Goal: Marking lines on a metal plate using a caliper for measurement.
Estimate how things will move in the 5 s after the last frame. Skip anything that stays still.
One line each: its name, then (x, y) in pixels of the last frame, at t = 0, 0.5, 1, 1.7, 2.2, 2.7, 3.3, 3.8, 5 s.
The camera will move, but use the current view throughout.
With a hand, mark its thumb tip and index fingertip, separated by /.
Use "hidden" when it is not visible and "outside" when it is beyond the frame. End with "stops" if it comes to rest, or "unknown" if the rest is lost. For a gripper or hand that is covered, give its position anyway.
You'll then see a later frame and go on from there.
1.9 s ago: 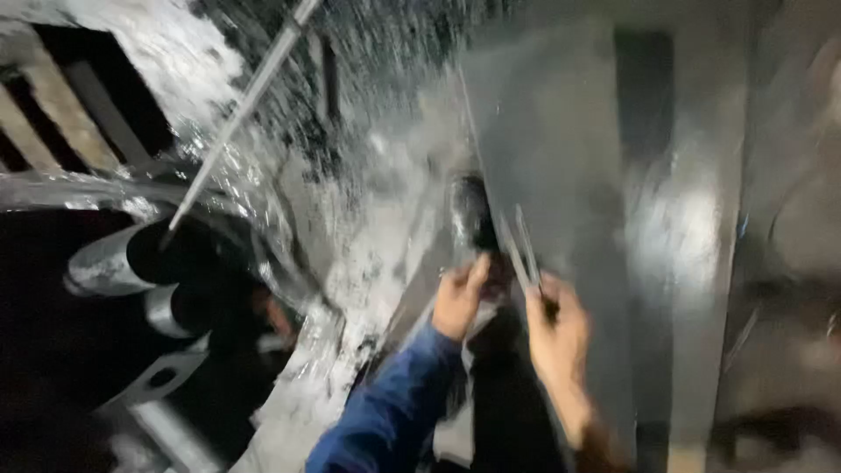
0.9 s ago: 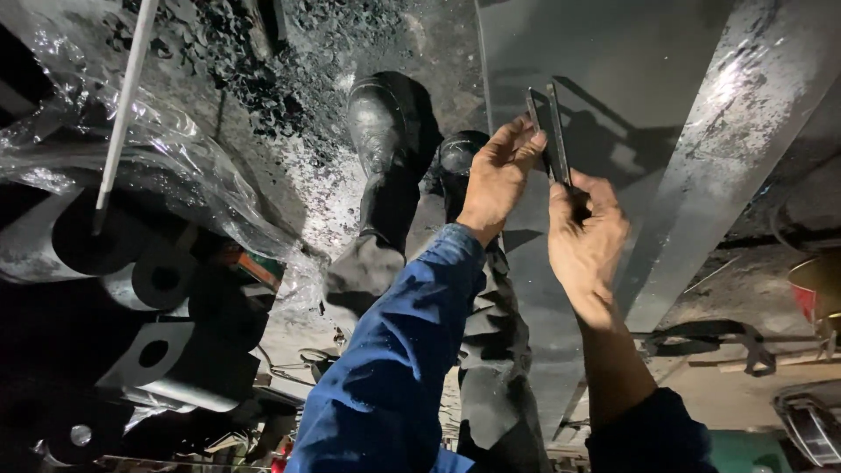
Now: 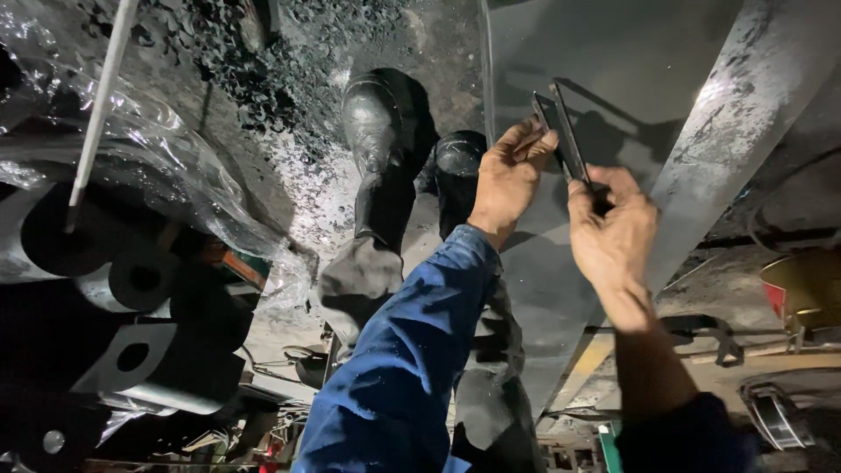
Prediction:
metal divider caliper: (569, 147) (565, 140) (560, 131) (568, 141) (570, 140) (568, 135) (549, 115) (557, 158) (612, 156)
left hand: (551, 140)/(545, 123) (554, 130)/(544, 115) (558, 134)/(535, 111) (557, 132)/(538, 109) (558, 135)/(536, 111) (554, 129)/(534, 108) (537, 147)/(567, 156) (555, 132)/(562, 151) (572, 146)/(576, 132)
right hand: (578, 185)/(586, 177) (578, 177)/(588, 161) (580, 187)/(587, 176) (581, 185)/(591, 167) (579, 183)/(590, 165) (580, 179)/(591, 157) (567, 148)/(584, 142) (534, 193)/(580, 158) (615, 204)/(611, 194)

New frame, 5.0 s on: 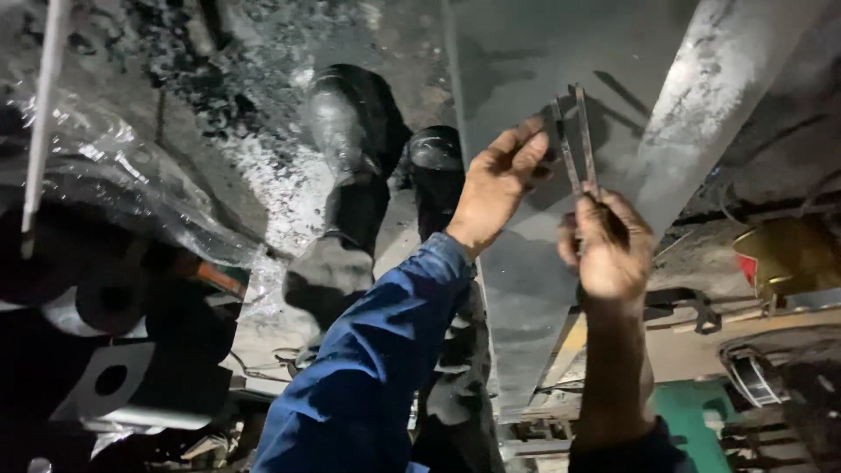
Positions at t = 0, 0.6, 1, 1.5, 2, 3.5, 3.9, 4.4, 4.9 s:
metal divider caliper: (578, 152) (664, 123) (668, 117) (669, 113) (668, 115) (680, 125) (658, 113) (693, 94) (670, 135)
left hand: (538, 145)/(542, 127) (643, 131)/(626, 92) (659, 120)/(632, 73) (658, 122)/(632, 76) (658, 122)/(627, 76) (655, 111)/(642, 120) (585, 128)/(585, 150) (453, 275)/(458, 276) (460, 275)/(461, 283)
right hand: (583, 201)/(580, 191) (660, 169)/(654, 165) (669, 158)/(659, 156) (667, 157)/(658, 157) (668, 159)/(661, 154) (659, 185)/(712, 138) (655, 153)/(664, 141) (728, 100)/(701, 98) (696, 155)/(666, 147)

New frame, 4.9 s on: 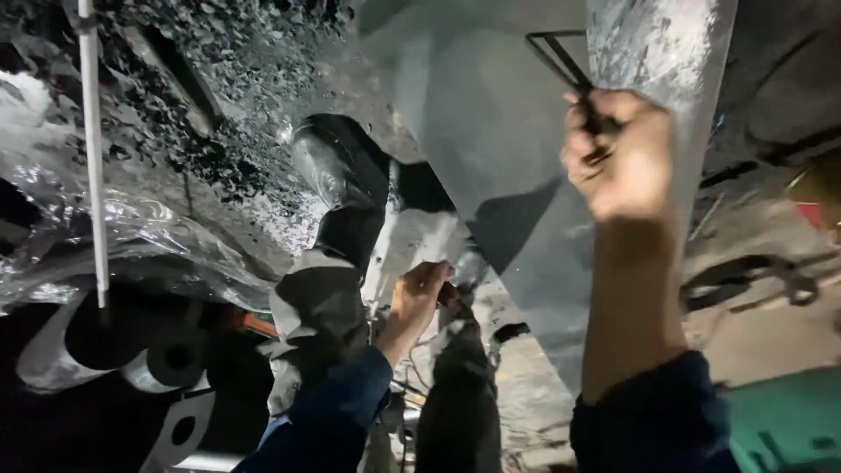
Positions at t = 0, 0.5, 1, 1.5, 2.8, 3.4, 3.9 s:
metal divider caliper: (578, 85) (516, 345) (526, 324) (523, 303) (519, 293) (533, 299) (530, 318)
left hand: (443, 268)/(451, 277) (487, 318)/(485, 304) (519, 315)/(511, 304) (509, 301)/(504, 287) (522, 307)/(519, 300) (523, 301)/(528, 309) (521, 307)/(518, 317)
right hand: (608, 96)/(579, 97) (523, 356)/(515, 347) (536, 345)/(529, 338) (534, 331)/(528, 326) (533, 309)/(543, 302) (544, 310)/(546, 308) (531, 337)/(552, 319)

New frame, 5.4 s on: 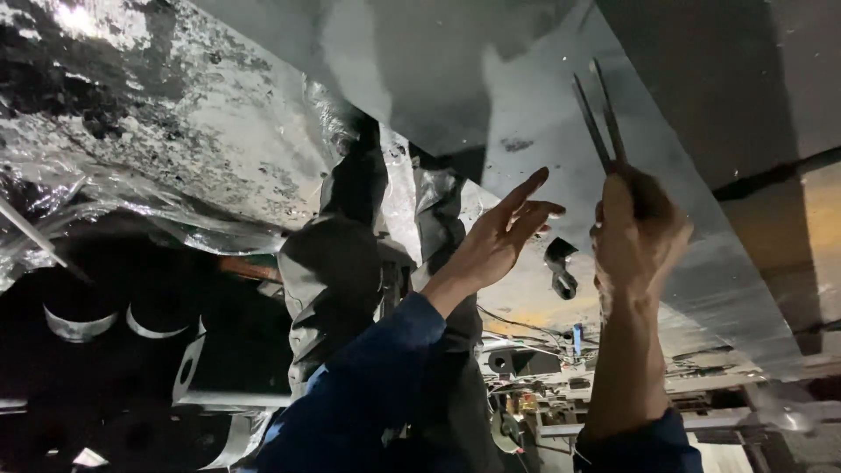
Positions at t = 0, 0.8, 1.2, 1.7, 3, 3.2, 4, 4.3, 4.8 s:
metal divider caliper: (603, 129) (597, 109) (595, 107) (597, 108) (563, 85) (592, 73) (583, 110) (565, 91) (580, 144)
left hand: (543, 210)/(544, 168) (568, 225)/(577, 178) (569, 225)/(578, 178) (571, 225)/(579, 179) (515, 196)/(539, 173) (505, 176)/(525, 166) (593, 105)/(586, 140) (492, 124)/(506, 126) (457, 247)/(462, 237)
right hand: (618, 180)/(602, 186) (611, 163)/(598, 175) (610, 159)/(596, 176) (611, 158)/(603, 153) (596, 115)/(635, 115) (604, 91)/(621, 109) (584, 179)/(617, 140) (571, 123)/(572, 113) (604, 151)/(589, 156)

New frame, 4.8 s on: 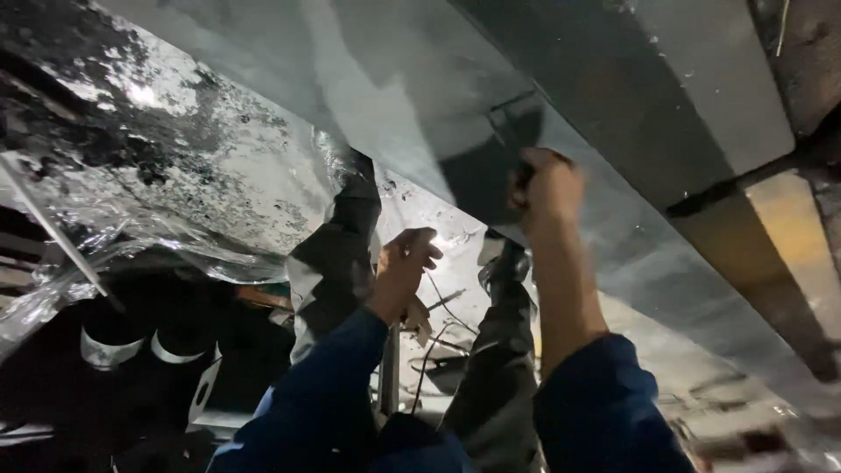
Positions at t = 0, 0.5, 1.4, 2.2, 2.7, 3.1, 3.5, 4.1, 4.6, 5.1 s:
metal divider caliper: (516, 155) (585, 321) (587, 290) (585, 290) (582, 287) (595, 288) (592, 291) (592, 290) (628, 278) (652, 259)
left hand: (429, 238)/(434, 233) (536, 302)/(531, 292) (576, 276)/(568, 267) (570, 276)/(566, 269) (567, 282)/(565, 279) (580, 280)/(586, 284) (581, 280)/(579, 289) (564, 277)/(562, 282) (615, 267)/(606, 255) (639, 247)/(630, 235)
right hand: (534, 160)/(524, 164) (586, 339)/(574, 335) (599, 319)/(593, 313) (599, 318)/(593, 313) (601, 320)/(606, 318) (604, 304)/(608, 308) (609, 313)/(608, 309) (591, 308)/(589, 291) (634, 307)/(622, 305) (662, 283)/(651, 283)

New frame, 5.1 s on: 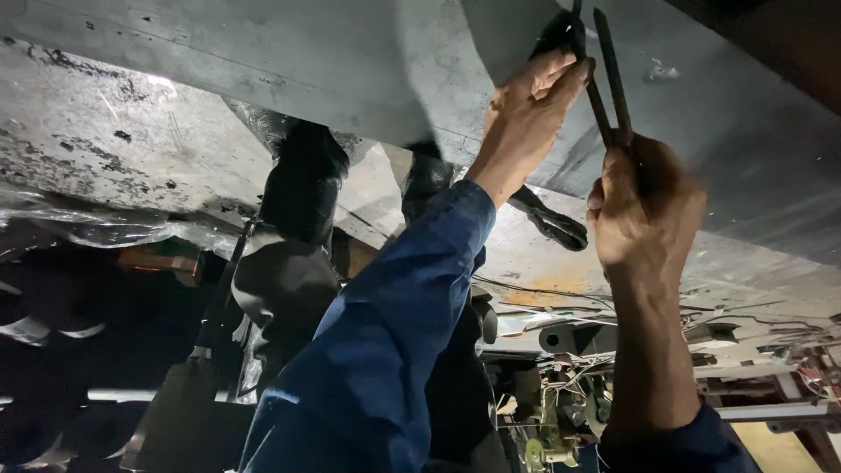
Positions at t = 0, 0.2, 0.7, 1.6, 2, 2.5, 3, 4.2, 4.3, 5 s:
metal divider caliper: (608, 95) (608, 94) (610, 92) (589, 84) (576, 37) (597, 100) (596, 77) (578, 321) (616, 316) (724, 257)
left hand: (582, 73)/(576, 54) (580, 78)/(576, 57) (578, 74)/(573, 56) (566, 94)/(563, 78) (563, 85)/(585, 91) (599, 78)/(603, 110) (481, 164)/(488, 177) (550, 289)/(545, 270) (595, 293)/(586, 295) (710, 237)/(695, 222)
right hand: (616, 147)/(600, 153) (619, 152)/(605, 147) (624, 146)/(610, 135) (617, 112)/(632, 94) (619, 57)/(639, 68) (581, 139)/(625, 117) (605, 100)/(591, 120) (603, 365)/(591, 350) (637, 355)/(624, 345) (744, 295)/(735, 288)

